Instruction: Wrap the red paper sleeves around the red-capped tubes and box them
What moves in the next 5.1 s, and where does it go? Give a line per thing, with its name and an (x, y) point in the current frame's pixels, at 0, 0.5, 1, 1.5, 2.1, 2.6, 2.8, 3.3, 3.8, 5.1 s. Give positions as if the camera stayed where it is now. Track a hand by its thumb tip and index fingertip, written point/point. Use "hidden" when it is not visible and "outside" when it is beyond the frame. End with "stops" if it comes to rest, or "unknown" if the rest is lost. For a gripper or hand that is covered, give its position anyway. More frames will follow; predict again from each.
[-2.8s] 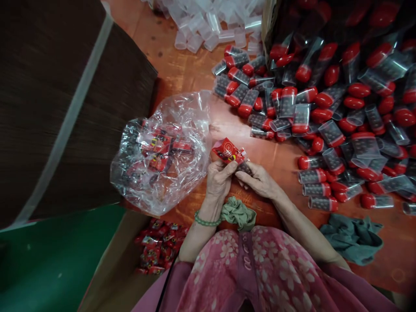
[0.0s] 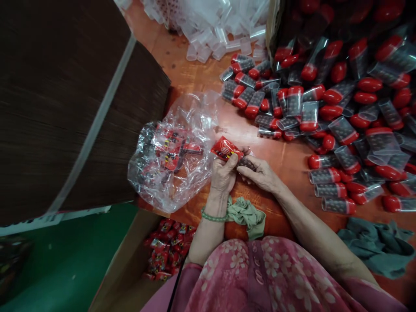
red-capped clear tube: (242, 160) (240, 160) (246, 158) (246, 158) (241, 156) (243, 154) (244, 154) (244, 156) (238, 176) hidden
red printed sleeve: (227, 150) (227, 153) (234, 150) (236, 150) (229, 147) (233, 146) (233, 149) (236, 153) (233, 174) hidden
left hand: (237, 154)/(241, 151) (239, 155)/(236, 152) (242, 157)/(245, 151) (243, 158)/(246, 159) (237, 151)/(234, 150) (242, 155)/(242, 159) (246, 159)/(244, 160) (247, 157)/(248, 156) (244, 181)/(248, 166) unknown
right hand: (237, 168)/(239, 171) (237, 169)/(239, 170) (244, 166)/(245, 172) (241, 165)/(243, 170) (242, 163)/(242, 160) (245, 161)/(243, 161) (245, 161)/(242, 156) (245, 166)/(253, 158) (248, 187)/(253, 175) (250, 163)/(248, 159)

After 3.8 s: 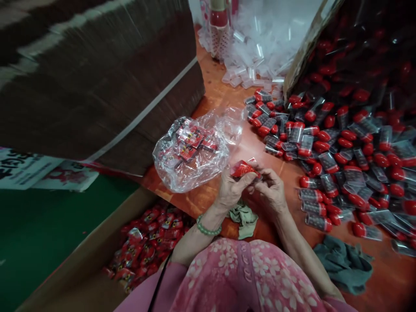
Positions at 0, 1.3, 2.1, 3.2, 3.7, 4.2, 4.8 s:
red-capped clear tube: (318, 223) (318, 223) (318, 223) (282, 199) (285, 191) (273, 193) (265, 197)
red printed sleeve: hidden (248, 165) (249, 165) (248, 166) (253, 177) (254, 190) (253, 195)
right hand: (254, 182)/(257, 177) (253, 170)/(251, 168) (264, 184)/(261, 179) (285, 206)/(282, 194) (288, 198)/(285, 189) (281, 205)/(273, 191) (274, 204)/(264, 200)

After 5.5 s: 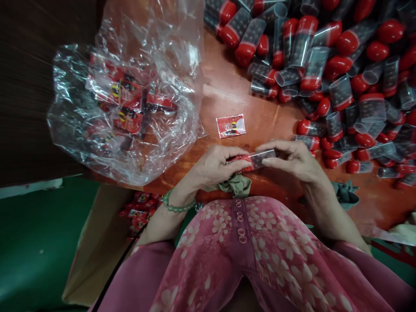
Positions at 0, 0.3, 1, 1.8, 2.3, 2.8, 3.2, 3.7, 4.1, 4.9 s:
red-capped clear tube: (259, 159) (255, 160) (254, 155) (252, 147) (241, 137) (237, 134) (235, 136) (230, 131) stops
red printed sleeve: (240, 161) (241, 164) (235, 154) (238, 149) (222, 123) (215, 114) (216, 113) (209, 112) (207, 108) (206, 115)
left hand: (250, 164)/(250, 162) (252, 154)/(251, 149) (247, 160)/(244, 149) (252, 137)/(244, 140) (243, 134)/(239, 144) (235, 128)/(234, 133) (234, 126)/(230, 129) (230, 121)/(232, 120) (220, 118)/(233, 118) (227, 125)/(234, 128)
right hand: (260, 164)/(254, 156) (259, 159)/(255, 154) (258, 152)/(257, 145) (258, 141)/(257, 136) (253, 135)/(245, 133) (242, 145)/(236, 139) (237, 146)/(235, 140) (232, 144)/(230, 139) (232, 142)/(230, 135) (234, 140)/(229, 136)

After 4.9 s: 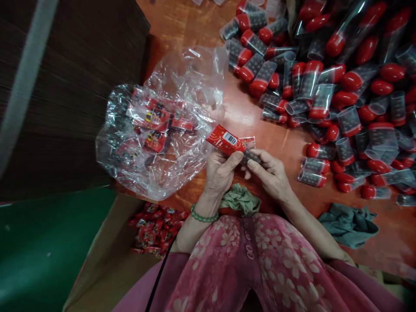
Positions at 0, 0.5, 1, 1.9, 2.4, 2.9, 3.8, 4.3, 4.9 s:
red-capped clear tube: (246, 156) (239, 155) (236, 158) (220, 178) (160, 238) hidden hidden hidden hidden
red printed sleeve: (226, 141) (221, 145) (221, 151) (216, 177) (159, 237) hidden hidden hidden hidden
red printed sleeve: (248, 142) (248, 142) (248, 142) (248, 142) (248, 142) (248, 142) (248, 142) (248, 142) (241, 149)
small stack of red printed sleeves: (248, 142) (248, 142) (248, 142) (248, 142) (248, 142) (248, 142) (248, 142) (248, 142) (241, 150)
left hand: (244, 151)/(249, 152) (235, 150)/(243, 145) (228, 155)/(241, 148) (218, 195)/(232, 177) (154, 254)/(178, 224) (211, 239)/(200, 219) unknown
right hand: (249, 163)/(244, 158) (243, 163)/(238, 158) (236, 170)/(240, 158) (235, 194)/(242, 197) (217, 229)/(222, 231) (249, 206)/(241, 198) (244, 167)/(244, 146) (247, 167)/(247, 148) (245, 159)/(240, 154)

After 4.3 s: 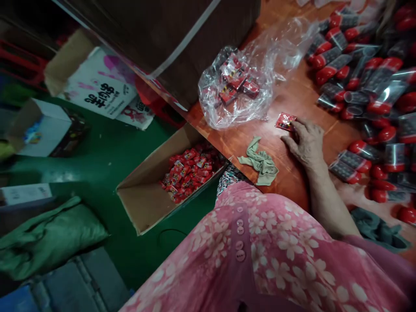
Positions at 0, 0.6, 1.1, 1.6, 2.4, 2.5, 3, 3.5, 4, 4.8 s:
red-capped clear tube: (344, 172) (344, 172) (344, 172) (336, 169) (318, 152) (319, 152) (309, 134) (326, 138) (301, 147) (295, 144)
red printed sleeve: (286, 122) (283, 124) (293, 122) (294, 124) (291, 123) (291, 126) (292, 123) (292, 131) (285, 139) (278, 143)
small stack of red printed sleeves: (286, 122) (283, 124) (295, 121) (296, 124) (296, 123) (296, 124) (297, 121) stops
right hand: (282, 138)/(289, 123) (283, 131)/(280, 128) (287, 132)/(283, 133) (333, 172)/(330, 166) (321, 161)/(316, 150) (323, 159)/(319, 151) (311, 139)/(307, 133) (330, 146)/(331, 136) (308, 155)/(299, 151) (302, 147)/(295, 143)

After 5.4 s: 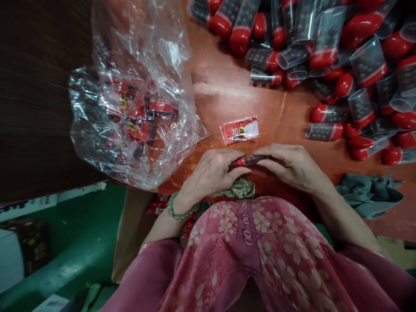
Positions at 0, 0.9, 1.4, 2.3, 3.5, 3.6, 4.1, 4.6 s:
red-capped clear tube: (250, 160) (236, 149) (235, 146) (237, 147) (145, 217) (138, 222) hidden hidden
red printed sleeve: (235, 163) (207, 140) (207, 132) (223, 136) (137, 219) (131, 225) hidden hidden
light green cloth: (240, 188) (240, 188) (240, 188) (240, 188) (240, 188) (240, 188) (226, 183) (219, 176)
left hand: (251, 172)/(245, 163) (224, 145)/(229, 149) (221, 143)/(219, 142) (229, 145)/(240, 141) unknown
right hand: (258, 163)/(250, 159) (241, 153)/(234, 146) (235, 155)/(232, 146) (239, 156)/(239, 146) (233, 190)/(230, 174) (237, 195)/(231, 176) (232, 183)/(237, 184) (250, 142)/(245, 135)

